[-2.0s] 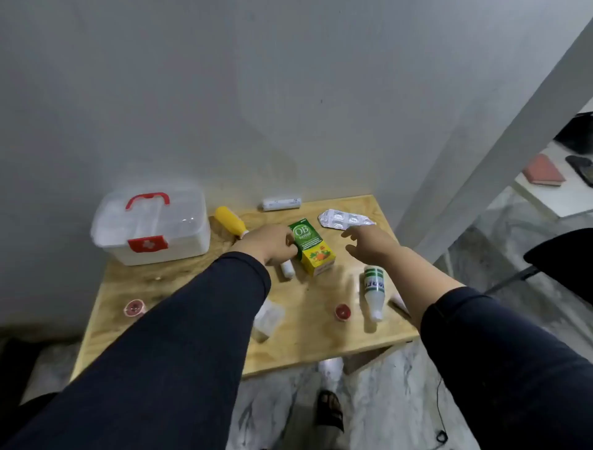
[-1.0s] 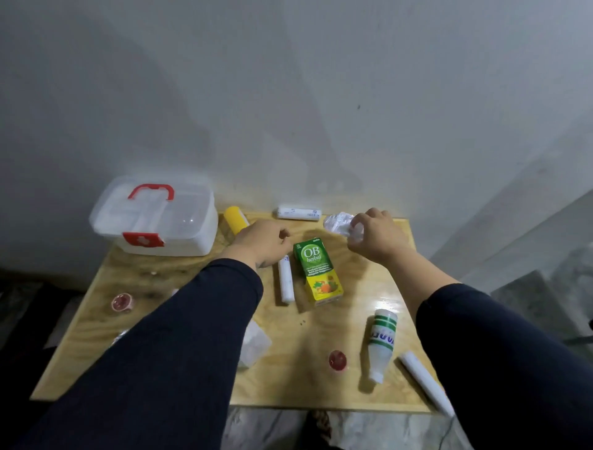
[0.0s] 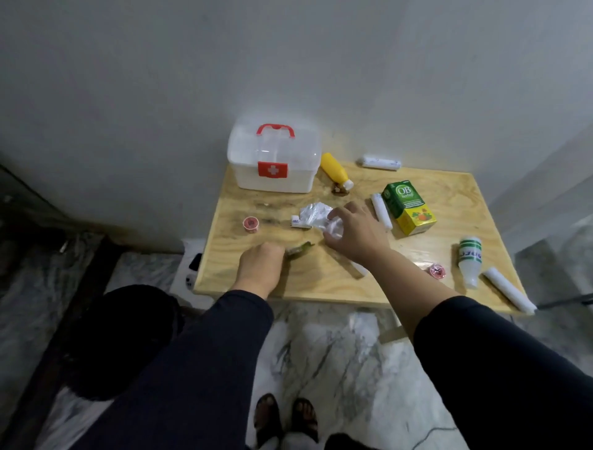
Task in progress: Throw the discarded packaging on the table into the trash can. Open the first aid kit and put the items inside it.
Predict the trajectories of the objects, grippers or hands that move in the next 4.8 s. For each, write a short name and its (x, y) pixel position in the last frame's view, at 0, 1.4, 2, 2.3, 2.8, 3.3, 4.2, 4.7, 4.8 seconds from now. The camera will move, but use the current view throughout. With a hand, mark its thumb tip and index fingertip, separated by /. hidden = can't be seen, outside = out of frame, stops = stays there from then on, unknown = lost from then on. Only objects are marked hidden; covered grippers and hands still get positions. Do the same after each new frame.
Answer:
silver foil blister pack: (318, 217) (73, 333) hidden hidden hidden hidden hidden hidden hidden
silver foil wrapper: (298, 250) (35, 372) hidden hidden hidden hidden hidden hidden hidden
white first aid kit with clear lid and red handle: (274, 158) (274, 158) (274, 158) (274, 158) (274, 158) (279, 159) (280, 153) (282, 147) (282, 145)
left hand: (274, 255)/(278, 259) (28, 340)/(28, 334) (89, 228)/(95, 207) (181, 169)/(188, 149) (253, 167)/(262, 130) (251, 162)/(262, 127) (256, 103)/(265, 87) (266, 79)/(270, 61) (268, 82)/(273, 55)
right hand: (324, 232)/(330, 216) (67, 327)/(86, 306) (126, 229)/(133, 208) (230, 185)/(234, 162) (273, 178)/(275, 143) (279, 179)/(278, 151) (306, 161)/(325, 142) (300, 172)/(322, 158) (299, 169)/(321, 155)

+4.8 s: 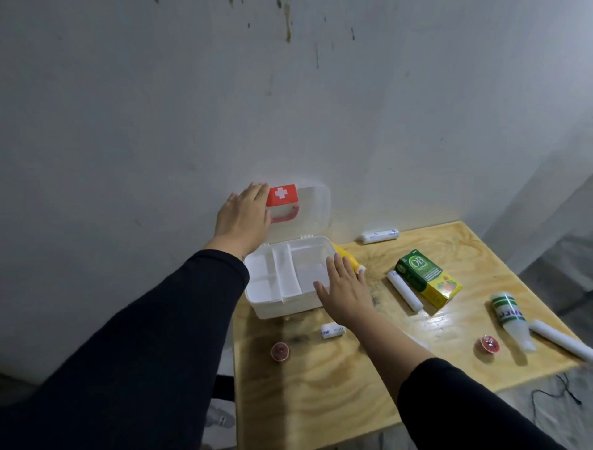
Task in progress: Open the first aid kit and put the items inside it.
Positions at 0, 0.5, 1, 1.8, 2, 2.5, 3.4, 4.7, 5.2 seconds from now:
green and yellow medicine carton: (428, 278) (428, 278) (427, 275) (395, 231) (360, 236) (312, 262) (305, 279) stops
clear plastic case with round label: (402, 347) (402, 347) (402, 347) (402, 347) (402, 347) (402, 347) (402, 347) (324, 257) (301, 262)
left hand: (267, 208)/(264, 182) (332, 256)/(341, 238) (394, 293)/(390, 279) (355, 261)/(347, 241) (318, 278)/(305, 261) (298, 293)/(274, 262) (292, 293)/(272, 268) stops
right hand: (316, 278)/(331, 254) (398, 287)/(408, 277) (439, 300)/(447, 275) (414, 246)/(414, 215) (375, 246)/(372, 211) (319, 266)/(317, 244) (361, 298)/(359, 280) (332, 266)/(336, 237) (304, 272)/(302, 250)

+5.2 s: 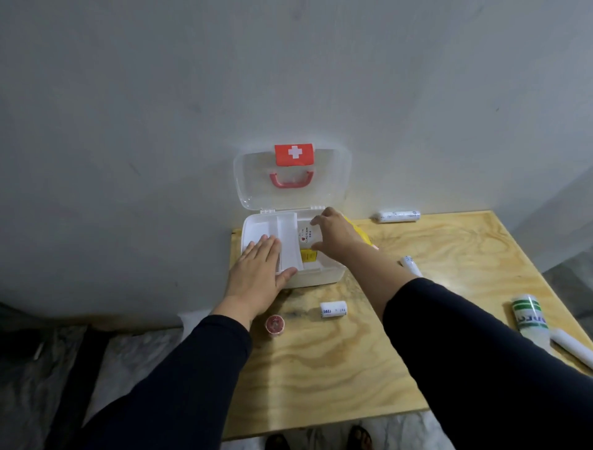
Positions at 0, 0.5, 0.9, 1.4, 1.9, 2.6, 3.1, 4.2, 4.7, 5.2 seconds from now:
yellow bottle with white cap: (362, 236) (362, 236) (362, 236) (361, 228) (370, 198) (326, 236) (329, 231) stops
white bottle with green label: (532, 320) (532, 320) (532, 320) (532, 320) (532, 320) (532, 320) (532, 320) (531, 307) (497, 247) (367, 212)
left hand: (293, 264)/(277, 233) (294, 265)/(277, 233) (294, 267)/(276, 234) (294, 267)/(275, 233) (293, 265)/(276, 234) (293, 266)/(277, 234) (310, 239)/(295, 221) (490, 309)/(470, 297) (450, 270)/(435, 265) (318, 261)/(306, 239)
right hand: (311, 245)/(312, 220) (315, 228)/(313, 211) (371, 242)/(374, 229) (377, 233)/(377, 225) (381, 171)/(383, 159) (328, 221)/(327, 208) (356, 233)/(358, 222) (515, 308)/(519, 296) (479, 246)/(491, 228) (354, 214)/(371, 185)

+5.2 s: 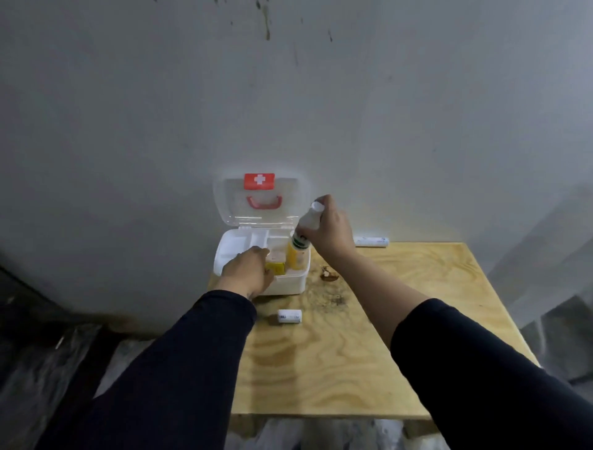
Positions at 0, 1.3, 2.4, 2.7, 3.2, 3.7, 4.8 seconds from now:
white bottle with green label: (306, 227) (294, 259) stops
white wrapped gauze roll: hidden (367, 281) (355, 251) (353, 256) (330, 214) (266, 244) (271, 269)
white gauze roll with blue print: (372, 241) (372, 241) (355, 243) (354, 249) (324, 208) (269, 239) (270, 257)
left hand: (271, 267)/(267, 250) (269, 262)/(261, 239) (265, 263)/(258, 240) (264, 263)/(258, 241) (268, 264)/(255, 240) (258, 269)/(243, 245) (407, 302)/(404, 288)
right hand: (299, 229)/(315, 206) (359, 278)/(370, 271) (365, 249)/(358, 238) (358, 254)/(358, 243) (318, 216)/(329, 201) (258, 247)/(273, 229) (477, 322)/(469, 305)

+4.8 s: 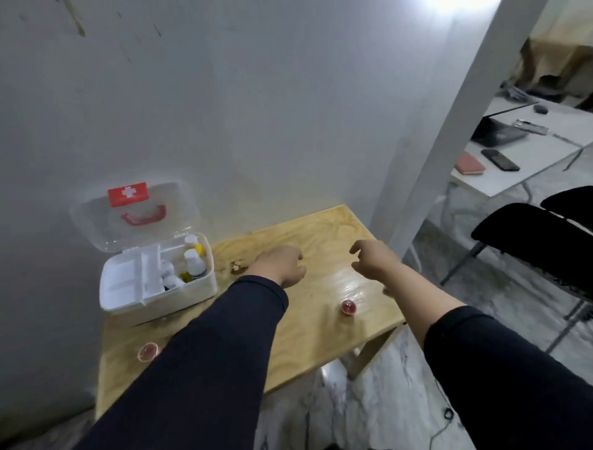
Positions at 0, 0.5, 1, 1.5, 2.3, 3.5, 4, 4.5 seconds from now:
long white bandage roll: hidden (396, 287) (336, 272) (210, 311) (125, 277) hidden (148, 272) (148, 272)
small white bandage roll: (206, 321) (206, 321) (206, 321) (206, 321) (126, 282) hidden (117, 295) (117, 295)
small red tape roll: (348, 307) (348, 307) (348, 307) (348, 307) (348, 307) (348, 307) (348, 307) (278, 323)
left hand: (303, 265)/(300, 254) (352, 287)/(345, 279) (299, 287)/(292, 279) (160, 306)/(166, 285) (117, 297)/(98, 279) (161, 262)/(165, 250) (283, 293)/(275, 296) (286, 308)/(279, 302)
right hand: (357, 261)/(350, 250) (396, 288)/(399, 289) (328, 267)/(338, 273) (219, 306)/(215, 303) (121, 281)/(132, 276) (192, 244)/(188, 236) (336, 284)/(325, 277) (334, 304)/(326, 305)

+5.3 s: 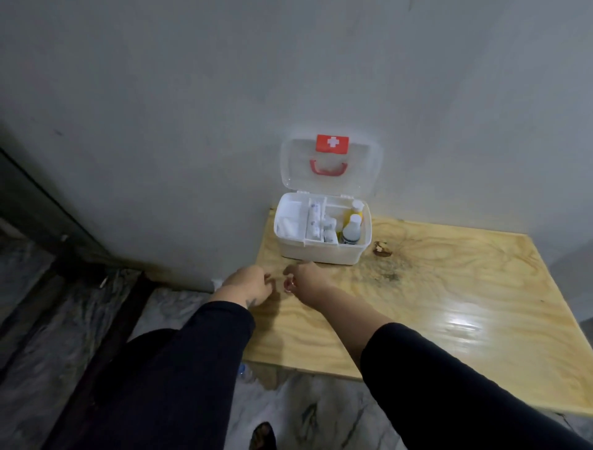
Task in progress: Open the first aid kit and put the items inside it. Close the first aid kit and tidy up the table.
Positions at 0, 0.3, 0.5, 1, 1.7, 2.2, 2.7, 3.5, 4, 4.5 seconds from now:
white first aid kit with clear lid and red handle: (325, 204) (325, 204) (325, 204) (325, 204) (325, 204) (325, 204) (325, 205) (323, 223) (321, 224) (324, 212)
small red tape roll: (289, 283) (284, 280) (289, 233) (292, 220) (296, 205) (300, 210) (300, 210) hidden hidden hidden
small red tape roll: (286, 285) (284, 285) (289, 237) (290, 205) (291, 203) (291, 203) (291, 203) hidden hidden hidden
left hand: (272, 282)/(269, 272) (266, 266)/(264, 259) (271, 234)/(271, 225) (296, 233)/(282, 203) (296, 231)/(280, 204) (298, 233)/(287, 209) (303, 141)/(294, 130) (308, 214)/(298, 195) (314, 233)/(306, 198) (316, 225)/(309, 186)
right hand: (290, 283)/(285, 274) (289, 277)/(284, 280) (289, 231)/(286, 229) (291, 201)/(287, 196) (301, 210)/(298, 204) (311, 199)/(314, 185) (345, 159)/(347, 133) (348, 252)/(338, 223) (329, 240)/(344, 209) (331, 231)/(343, 199)

